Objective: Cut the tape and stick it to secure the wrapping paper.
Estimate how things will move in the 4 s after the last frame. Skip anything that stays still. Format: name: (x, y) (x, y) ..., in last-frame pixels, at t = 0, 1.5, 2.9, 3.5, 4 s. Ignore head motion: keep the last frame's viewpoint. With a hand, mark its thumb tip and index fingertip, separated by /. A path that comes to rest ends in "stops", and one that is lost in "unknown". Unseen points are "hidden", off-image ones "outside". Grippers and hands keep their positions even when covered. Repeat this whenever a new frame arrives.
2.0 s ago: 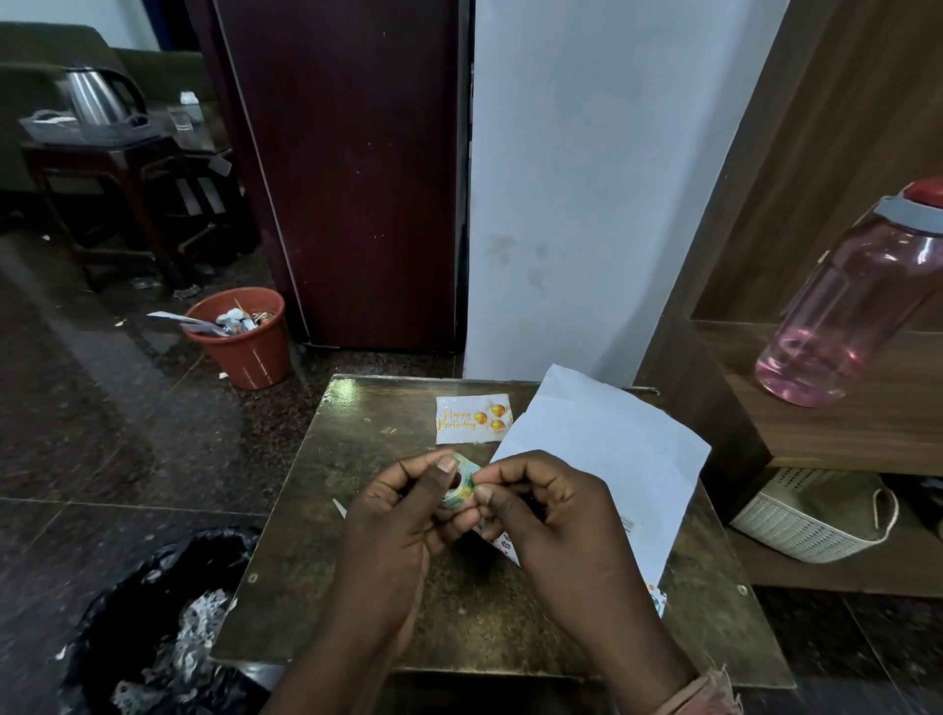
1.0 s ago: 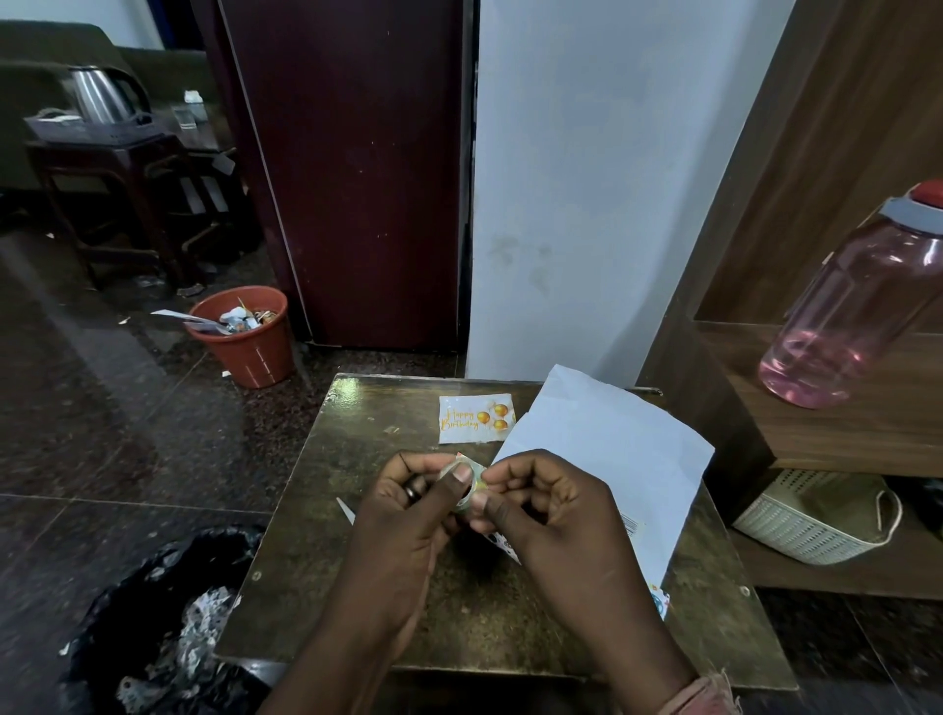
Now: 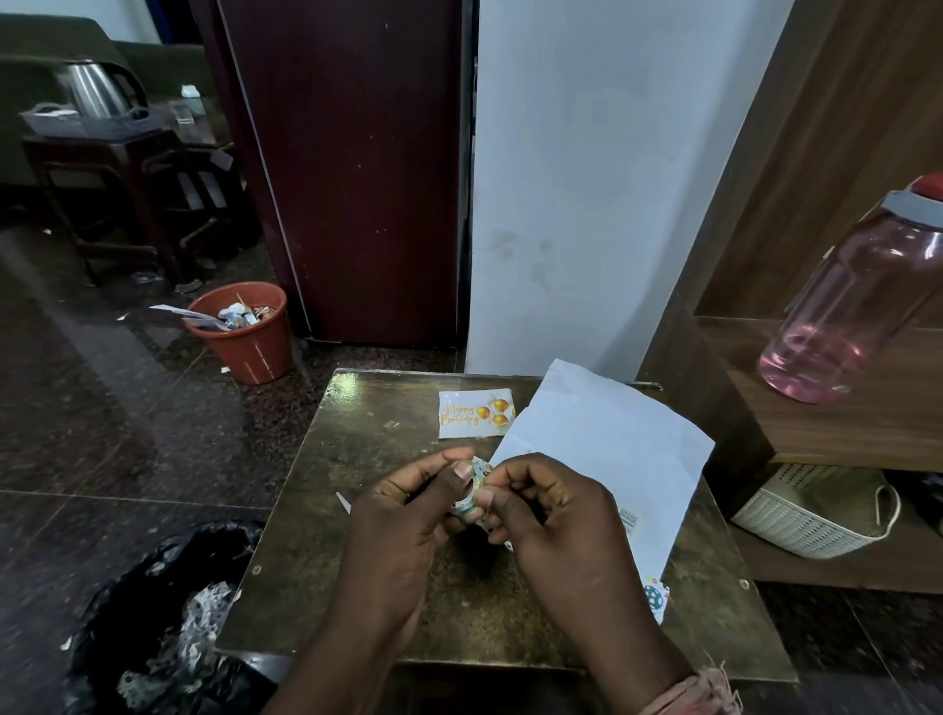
small roll of clear tape with green-yellow core: (471, 488) (482, 459) (500, 463) (502, 475) (504, 484)
left hand: (465, 474)/(473, 456) (458, 463)/(465, 431) (496, 476)/(500, 446) (485, 483)/(500, 459) (495, 491)/(507, 481)
right hand: (492, 489)/(487, 496) (499, 466)/(498, 445) (511, 476)/(498, 461) (509, 483)/(506, 475) (503, 487)/(506, 474)

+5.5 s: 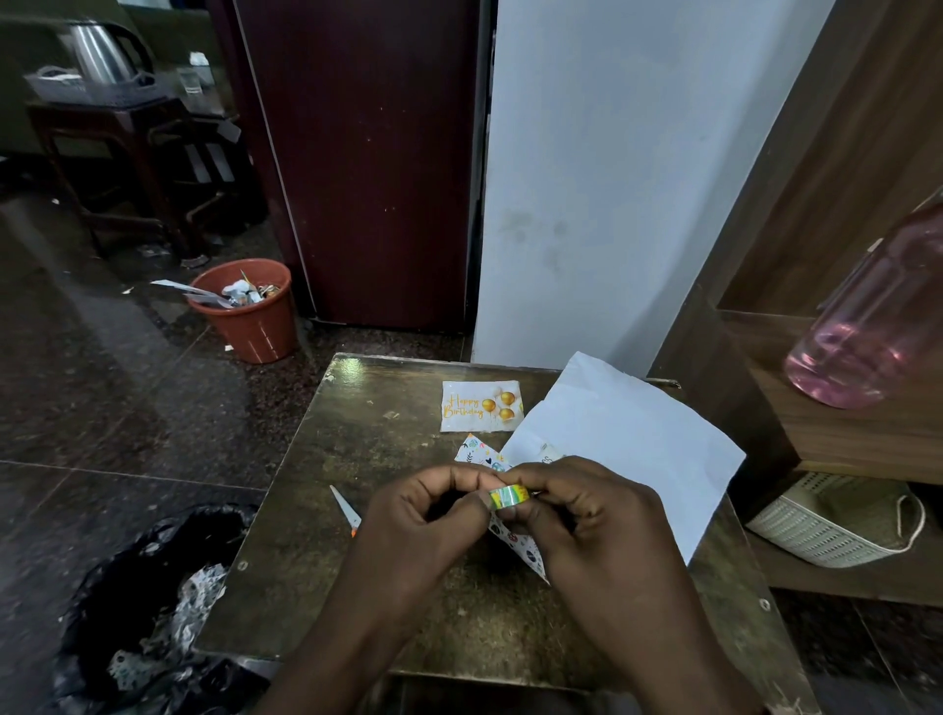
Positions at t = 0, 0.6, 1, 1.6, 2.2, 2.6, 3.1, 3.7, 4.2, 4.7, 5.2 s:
small roll of clear tape with green-yellow core: (508, 498) (507, 502) (509, 502) (519, 481) (520, 483) (512, 486) (499, 481) (531, 468) (501, 462) (503, 458) (497, 466)
left hand: (495, 499)/(512, 491) (494, 503)/(512, 495) (489, 504)/(519, 497) (506, 488)/(512, 464) (499, 486)/(490, 474) (487, 486)/(495, 484) (452, 468)/(458, 476) (420, 453)/(421, 438) (500, 494)/(509, 475) (491, 497)/(503, 476) (474, 497)/(486, 475)
right hand: (519, 506)/(496, 482) (517, 509)/(499, 468) (525, 510)/(500, 482) (528, 495)/(508, 464) (529, 495)/(512, 471) (523, 496)/(512, 472) (510, 495)/(501, 478) (526, 488)/(534, 475) (517, 492)/(504, 447) (509, 487)/(506, 466) (510, 487)/(517, 483)

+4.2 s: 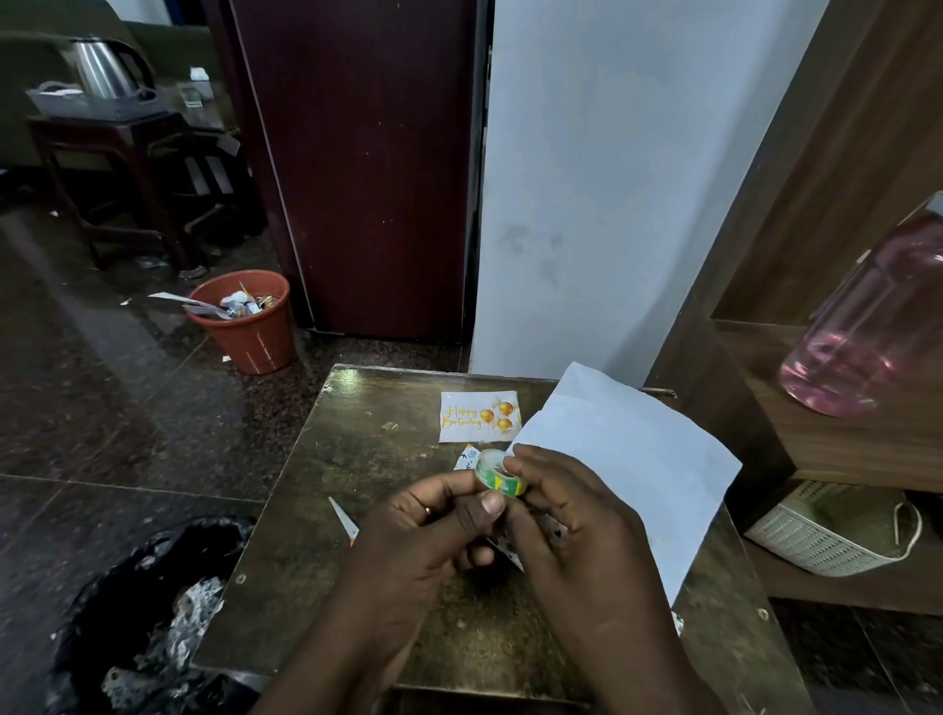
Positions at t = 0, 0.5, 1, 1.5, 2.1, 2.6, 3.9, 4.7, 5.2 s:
small roll of clear tape with green-yellow core: (500, 473) (501, 468) (496, 477) (498, 491) (472, 495) (425, 522) (460, 575) (453, 580) (448, 583)
left hand: (499, 506)/(507, 486) (490, 508)/(501, 487) (473, 508)/(485, 486) (469, 502)/(478, 480) (404, 438)/(450, 430) (457, 497)/(449, 426) (494, 554)/(500, 457) (503, 517)/(494, 518) (482, 532)/(498, 547)
right hand: (515, 503)/(502, 458) (508, 498)/(505, 477) (508, 498)/(515, 494) (505, 505)/(518, 480) (467, 529)/(485, 514) (475, 516)/(481, 535) (484, 507)/(480, 502) (521, 482)/(516, 497) (525, 477)/(525, 486)

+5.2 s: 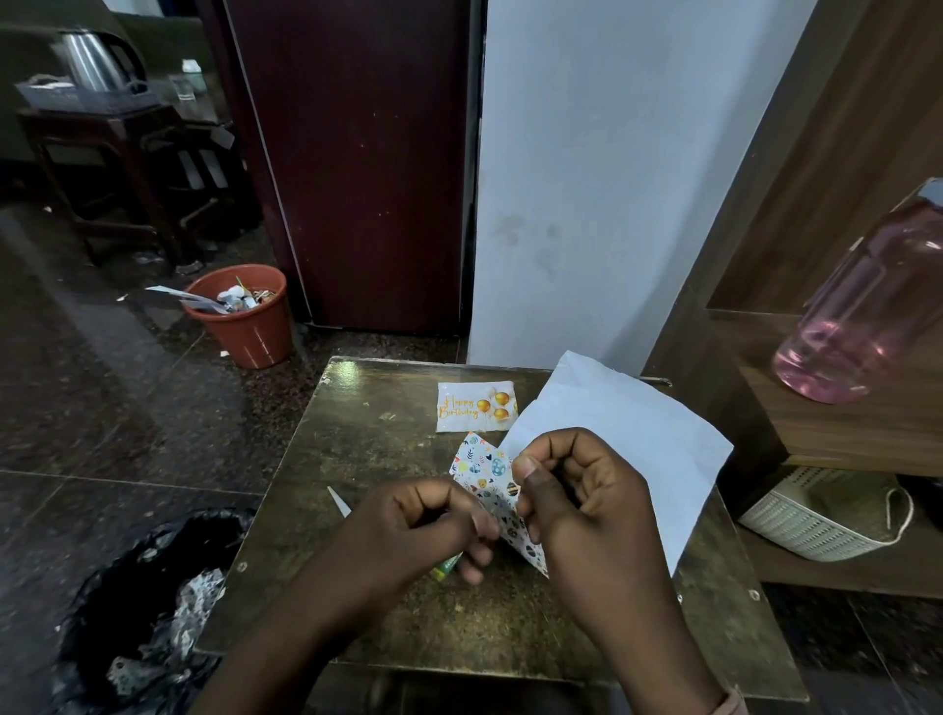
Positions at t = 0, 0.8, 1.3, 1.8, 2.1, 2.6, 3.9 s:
small roll of clear tape with green-yellow core: (445, 566) (370, 534) (328, 516) (286, 523) (310, 522) (317, 507) (317, 521)
orange-handled scissors: (342, 503) (342, 503) (342, 503) (349, 544) (364, 553) (400, 503) (390, 521)
left hand: (478, 516)/(494, 531) (494, 519)/(510, 474) (385, 482)/(405, 442) (335, 487)/(363, 447) (361, 486)/(388, 444) (361, 471)/(387, 432) (374, 494)/(416, 460)
right hand: (520, 462)/(519, 471) (524, 452)/(526, 462) (473, 460)/(471, 461) (373, 545)/(369, 513) (396, 562)/(380, 529) (403, 536)/(395, 564) (382, 573)/(379, 582)

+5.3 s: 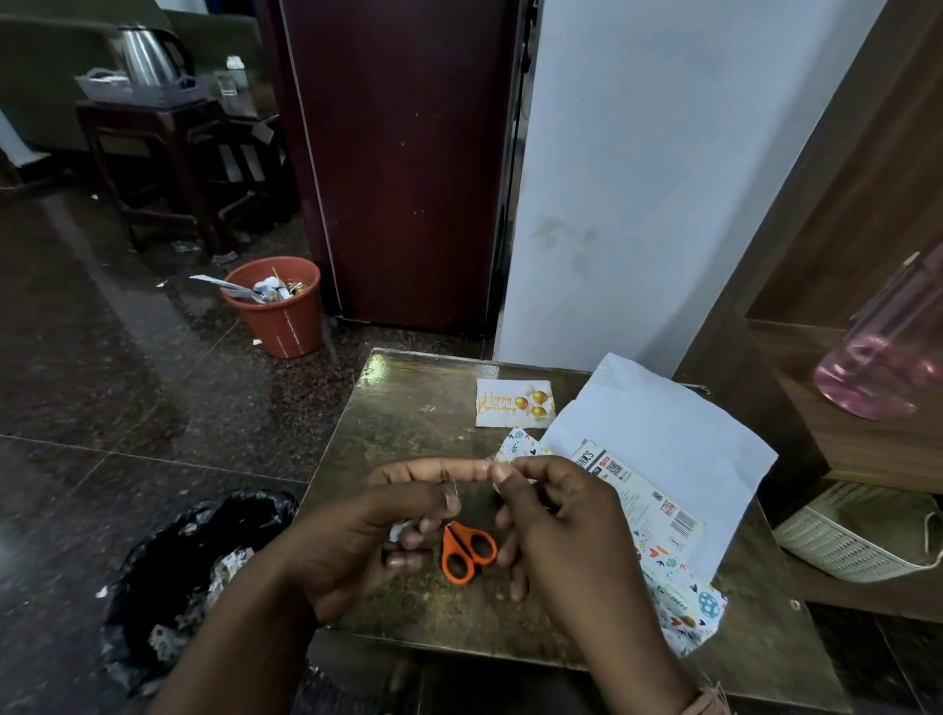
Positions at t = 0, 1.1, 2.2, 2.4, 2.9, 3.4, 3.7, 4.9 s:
small roll of clear tape with green-yellow core: (398, 531) (434, 546) (473, 528) (474, 525) (472, 504) hidden hidden (395, 459)
orange-handled scissors: (463, 544) (463, 544) (463, 544) (463, 544) (463, 544) (463, 544) (463, 544) (481, 494)
left hand: (460, 513)/(496, 475) (492, 531)/(524, 499) (538, 565)/(556, 499) (534, 557)/(549, 492) (505, 521)/(531, 485) (503, 511)/(522, 477) (494, 512)/(518, 484) (393, 402)/(461, 415)
right hand: (506, 467)/(500, 474) (732, 523)/(748, 543) (670, 426)/(677, 454) (517, 487)/(521, 513) (514, 486)/(512, 500) (522, 469)/(518, 483) (516, 472)/(512, 485) (480, 519)/(483, 560)

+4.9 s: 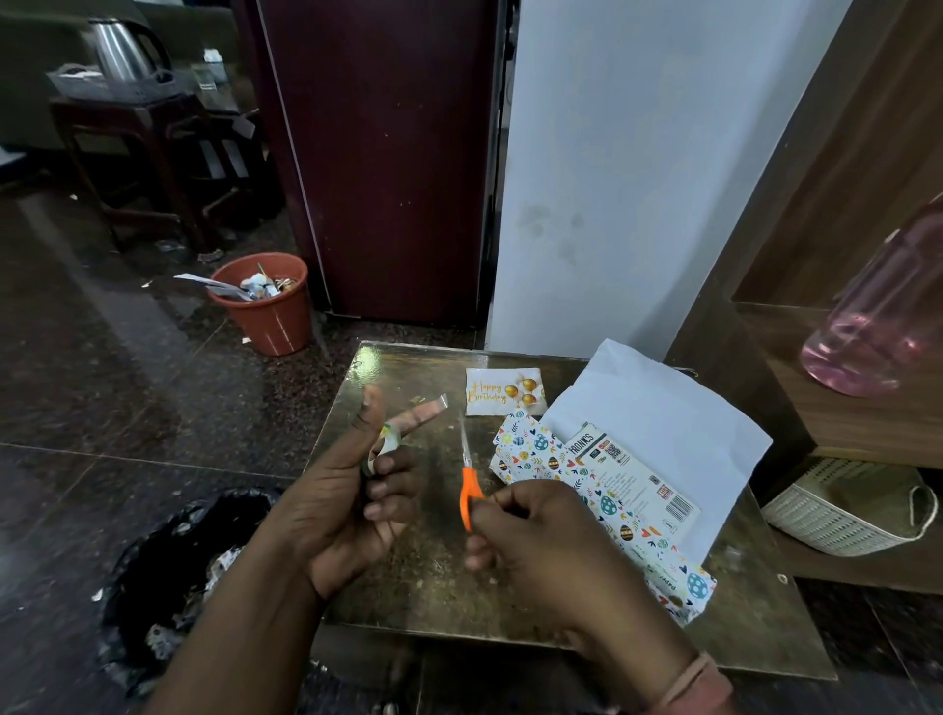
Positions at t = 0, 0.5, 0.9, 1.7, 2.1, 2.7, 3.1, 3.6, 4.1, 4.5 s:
small roll of clear tape with green-yellow core: (382, 448) (374, 446) (386, 453) (389, 455) (391, 447) (422, 477) (421, 470) (428, 469) (435, 468) (465, 467)
orange-handled scissors: (470, 481) (441, 494) (444, 498) (453, 488) (463, 503) (474, 528) stops
left hand: (376, 390)/(448, 404) (362, 384)/(440, 398) (382, 394)/(463, 417) (398, 395)/(465, 422) (391, 388)/(459, 397) (440, 434)/(488, 450) (436, 433)/(473, 411) (471, 482)/(494, 443) (480, 471)/(483, 440) (498, 461)/(502, 453)
right hand: (470, 506)/(474, 546) (429, 540)/(430, 555) (436, 547)/(433, 557) (449, 537)/(448, 547) (471, 518)/(494, 550) (500, 436)/(495, 429) (516, 423)/(505, 436) (477, 469)/(468, 476) (476, 469)/(465, 474) (514, 438)/(502, 449)

